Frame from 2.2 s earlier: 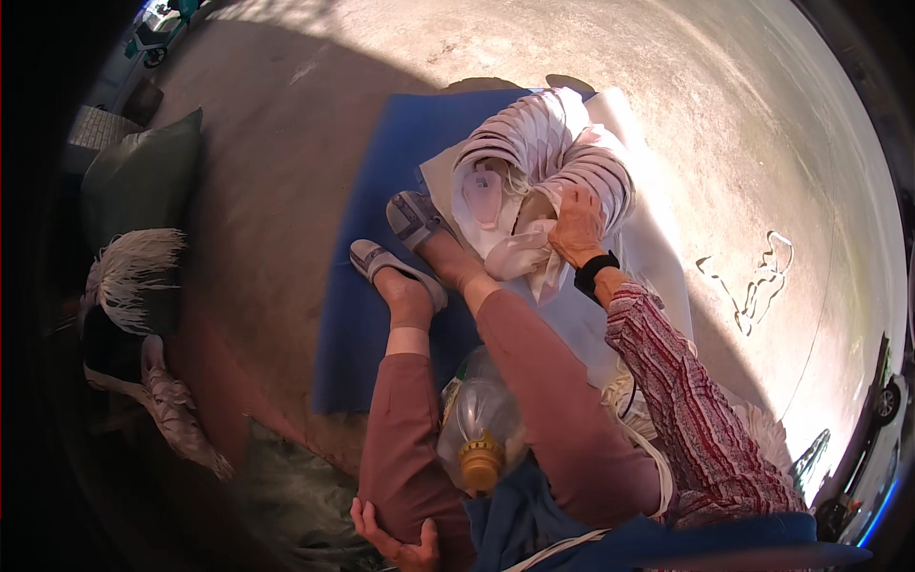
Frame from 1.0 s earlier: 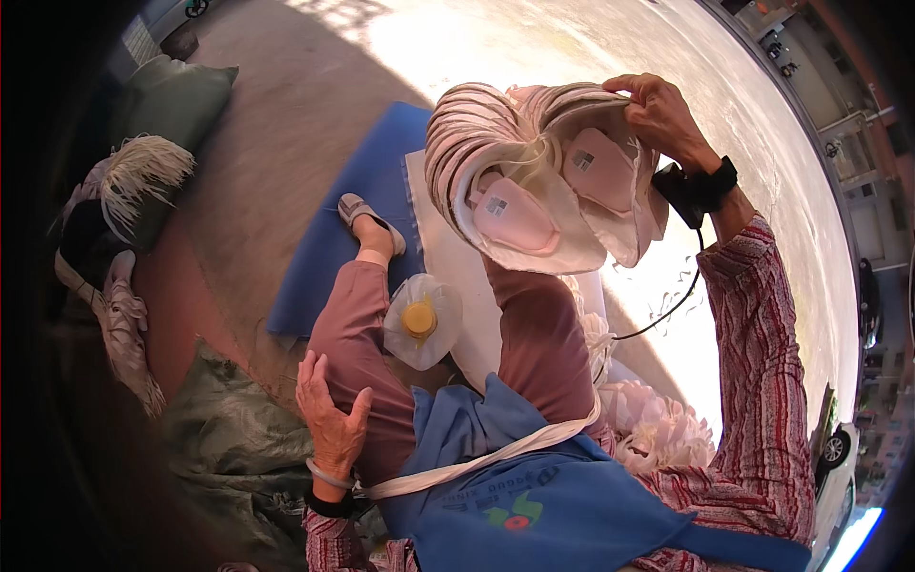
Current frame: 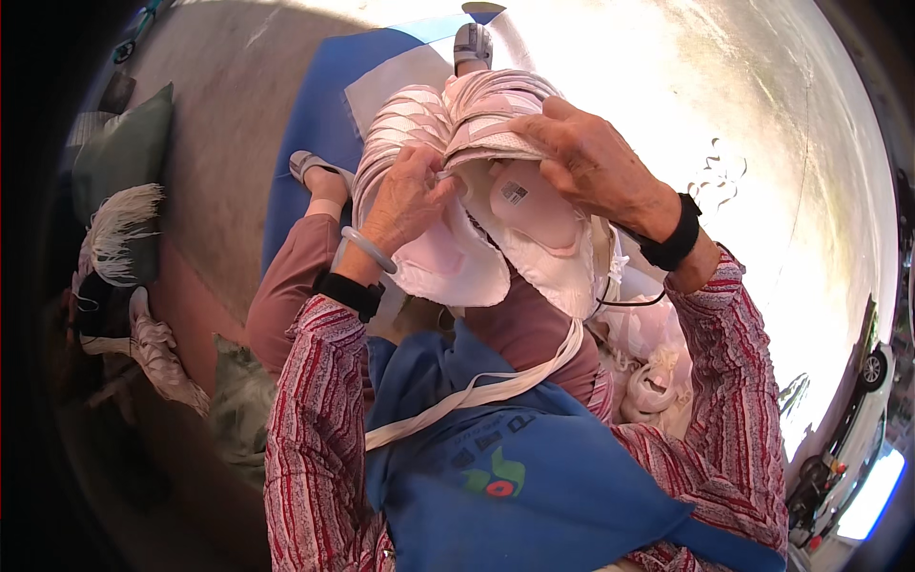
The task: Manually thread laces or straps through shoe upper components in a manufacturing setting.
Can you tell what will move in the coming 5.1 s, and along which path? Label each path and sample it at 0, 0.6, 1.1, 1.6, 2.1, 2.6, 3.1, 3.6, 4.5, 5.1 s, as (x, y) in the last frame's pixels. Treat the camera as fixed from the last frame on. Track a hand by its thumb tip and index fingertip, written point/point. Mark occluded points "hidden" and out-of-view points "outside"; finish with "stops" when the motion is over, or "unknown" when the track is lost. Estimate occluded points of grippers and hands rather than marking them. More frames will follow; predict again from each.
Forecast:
bundle of pink and white shoe uppers: (479, 179) (492, 172) (487, 158) (501, 166) (502, 165) (505, 172) (504, 176) (482, 170) (493, 191) (498, 183)
white binding lace: (455, 169) (469, 174) (481, 191) (479, 185) (477, 187) (484, 185) (485, 183) (492, 210) (486, 222) (477, 206)
left hand: (452, 183)/(438, 169) (457, 161)/(473, 175) (463, 177)/(484, 193) (471, 192)/(478, 193) (473, 181)/(472, 196) (482, 184)/(477, 194) (484, 187)/(478, 193) (483, 227)/(490, 214) (480, 232)/(481, 220) (452, 213)/(446, 210)
right hand: (552, 155)/(511, 124) (571, 118)/(556, 89) (529, 188)/(514, 171) (505, 236)/(503, 227) (506, 248)/(492, 229) (511, 244)/(495, 230) (513, 241)/(498, 227) (521, 225)/(513, 214) (530, 243)/(524, 250) (521, 240)/(522, 258)

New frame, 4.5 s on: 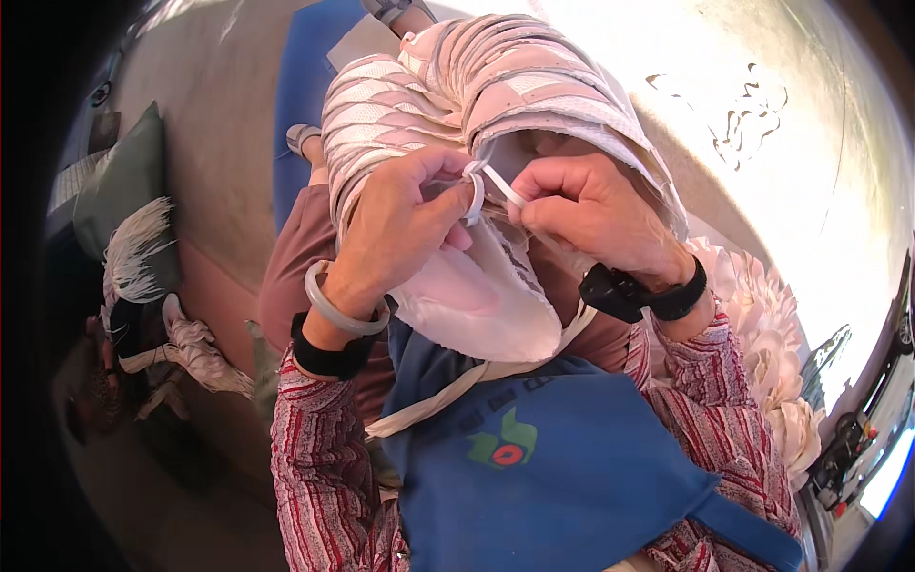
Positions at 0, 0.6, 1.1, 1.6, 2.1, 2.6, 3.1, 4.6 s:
bundle of pink and white shoe uppers: (483, 143) (488, 133) (488, 128) (469, 135) (473, 123) (470, 120) (452, 125) (395, 146)
white binding lace: (480, 180) (468, 162) (431, 158) (412, 152) (460, 192) (448, 204) (457, 182) (490, 28)
left hand: (474, 193)/(477, 176) (437, 178)/(433, 172) (386, 148)/(402, 166) (270, 176)/(275, 164) (447, 169)/(452, 145) (446, 149)/(447, 155) (450, 145)/(454, 164) (458, 157)/(457, 157)
right hand: (533, 200)/(527, 207) (525, 194)/(529, 213) (477, 201)/(463, 166) (471, 206)/(469, 204) (450, 272)/(452, 268) (455, 249)/(429, 200) (525, 257)/(500, 216) unknown

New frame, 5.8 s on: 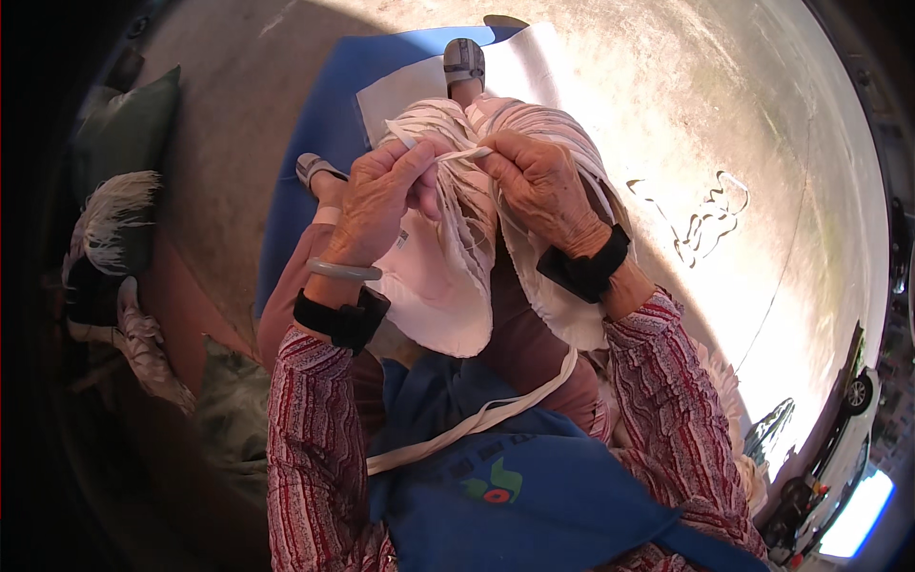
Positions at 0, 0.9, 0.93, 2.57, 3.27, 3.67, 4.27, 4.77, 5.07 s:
bundle of pink and white shoe uppers: (489, 186) (449, 185) (447, 187) (456, 168) (446, 169) (436, 165) (443, 167) (444, 167) (447, 173)
white binding lace: (460, 156) (413, 159) (404, 155) (386, 198) (413, 209) (411, 198) stops
left hand: (424, 142)/(450, 155) (400, 185)/(409, 201) (390, 181)/(402, 196) (373, 181)/(383, 196) (424, 167)/(427, 196) (434, 168)/(441, 190) (417, 165)/(413, 154) (420, 166)/(408, 162) (422, 169)/(410, 167)
right hand: (487, 156)/(493, 160) (437, 149)/(437, 149) (430, 146)/(431, 146) (331, 321)/(331, 301) (444, 174)/(435, 167) (479, 177)/(480, 177) (434, 165)/(419, 176) (434, 162)/(437, 180) (426, 171)/(431, 183)

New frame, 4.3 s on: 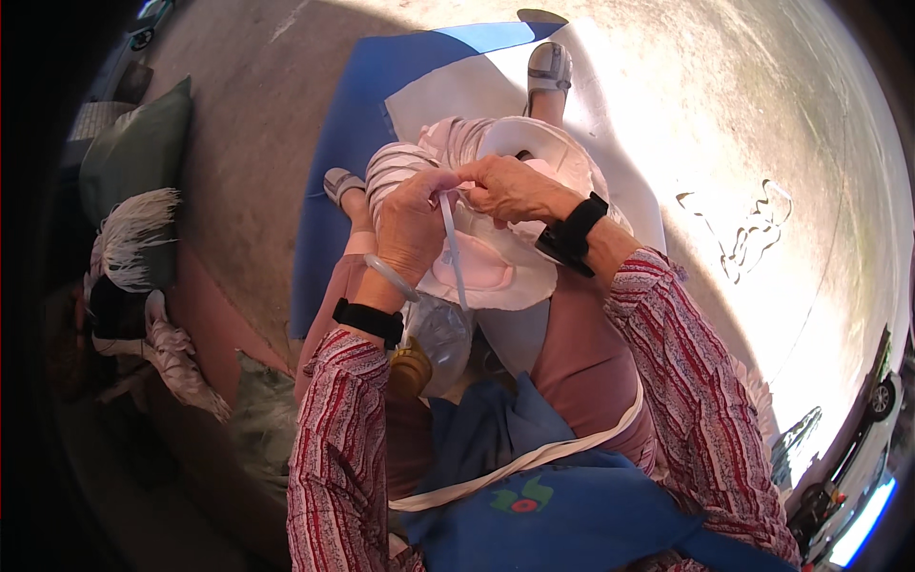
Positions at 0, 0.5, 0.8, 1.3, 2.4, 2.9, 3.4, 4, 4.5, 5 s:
bundle of pink and white shoe uppers: (483, 193) (484, 194) (488, 200) (492, 194) (503, 189) (494, 199) (500, 198) (491, 198) (491, 198) (484, 200)
white binding lace: (449, 214) (454, 218) (448, 220) (459, 211) (434, 274) (466, 212) (461, 201) (477, 196) (468, 176) (457, 193)
left hand: (455, 192)/(450, 181) (458, 194)/(445, 191) (461, 195)/(447, 193) (443, 210)/(449, 230) (454, 215)/(460, 191) (467, 196)/(475, 195) (463, 192)/(459, 174) (466, 189)/(468, 200) (428, 161)/(445, 170) (482, 203)/(478, 204)
right hand: (473, 192)/(457, 201) (473, 188)/(477, 207) (465, 199)/(471, 209) (489, 199)/(492, 203) (454, 257)/(413, 230) (500, 184)/(493, 181) (476, 162)/(483, 194) (500, 167)/(502, 184) (502, 141)/(483, 149) (463, 161)/(444, 166)

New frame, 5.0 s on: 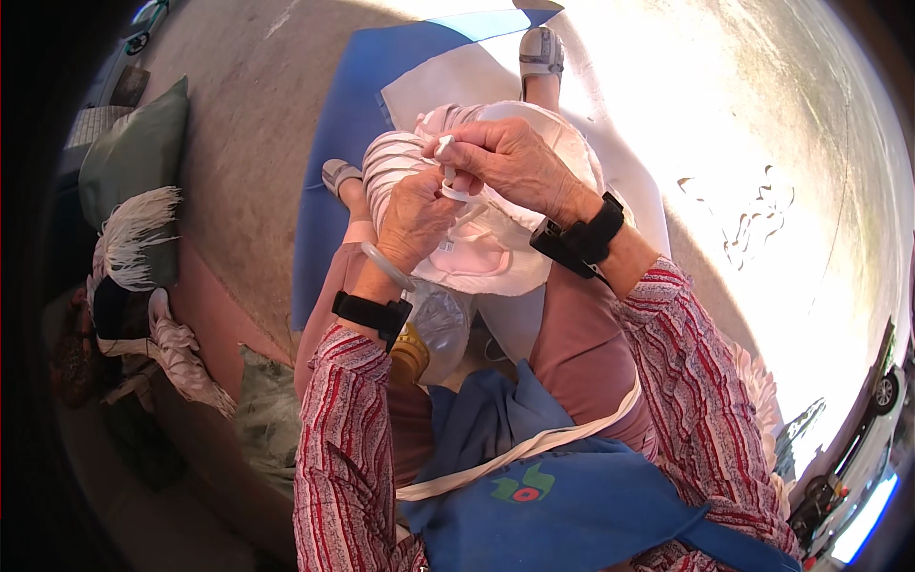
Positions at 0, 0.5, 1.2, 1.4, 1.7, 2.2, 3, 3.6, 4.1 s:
white binding lace: (452, 177) (451, 187) (494, 212) (488, 216) (457, 211) (457, 194) (457, 184) (477, 195) (489, 200)
left hand: (478, 187)/(474, 188) (465, 182)/(472, 179) (449, 179)/(448, 180) (453, 188)/(453, 189) (457, 187)/(454, 188) (452, 177)/(442, 171) (461, 165)/(451, 173) (474, 204)/(469, 207) (481, 220)/(474, 225)
right hand: (457, 144)/(438, 150) (460, 169)/(455, 176) (536, 307)/(510, 300) (539, 208)/(505, 198) (472, 176)/(457, 174) (470, 182)/(466, 187) (466, 152)/(464, 149) (492, 135)/(485, 129) (505, 152)/(494, 158)

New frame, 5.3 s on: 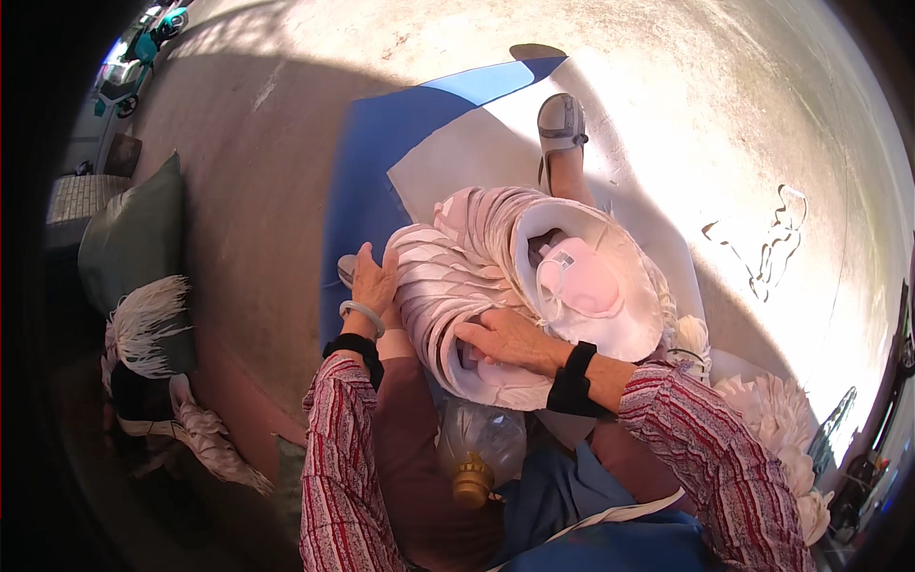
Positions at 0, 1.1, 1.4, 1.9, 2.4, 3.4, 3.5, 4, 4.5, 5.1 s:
bundle of pink and white shoe uppers: (515, 286) (507, 291) (423, 365) outside outside (443, 524) (440, 499) (444, 533) (451, 515) (440, 521)
white binding lace: (526, 303) (541, 290) (522, 311) (527, 486) (501, 510) (421, 454) (420, 420) (402, 472) (410, 454) (421, 481)
left hand: (392, 251)/(366, 244) (385, 256)/(361, 262) (261, 394)/(249, 383) outside outside (418, 563)/(407, 557) outside outside/(448, 566) (400, 483)/(419, 451) (434, 497)/(428, 444)
right hand: (458, 328)/(476, 349) (475, 327)/(488, 356) (461, 384)/(455, 393) (477, 432)/(418, 427) (475, 431)/(430, 440) (480, 456)/(457, 453) (481, 461)/(460, 458) (444, 466)/(435, 453) (460, 485)/(443, 471) (411, 491)/(409, 456)

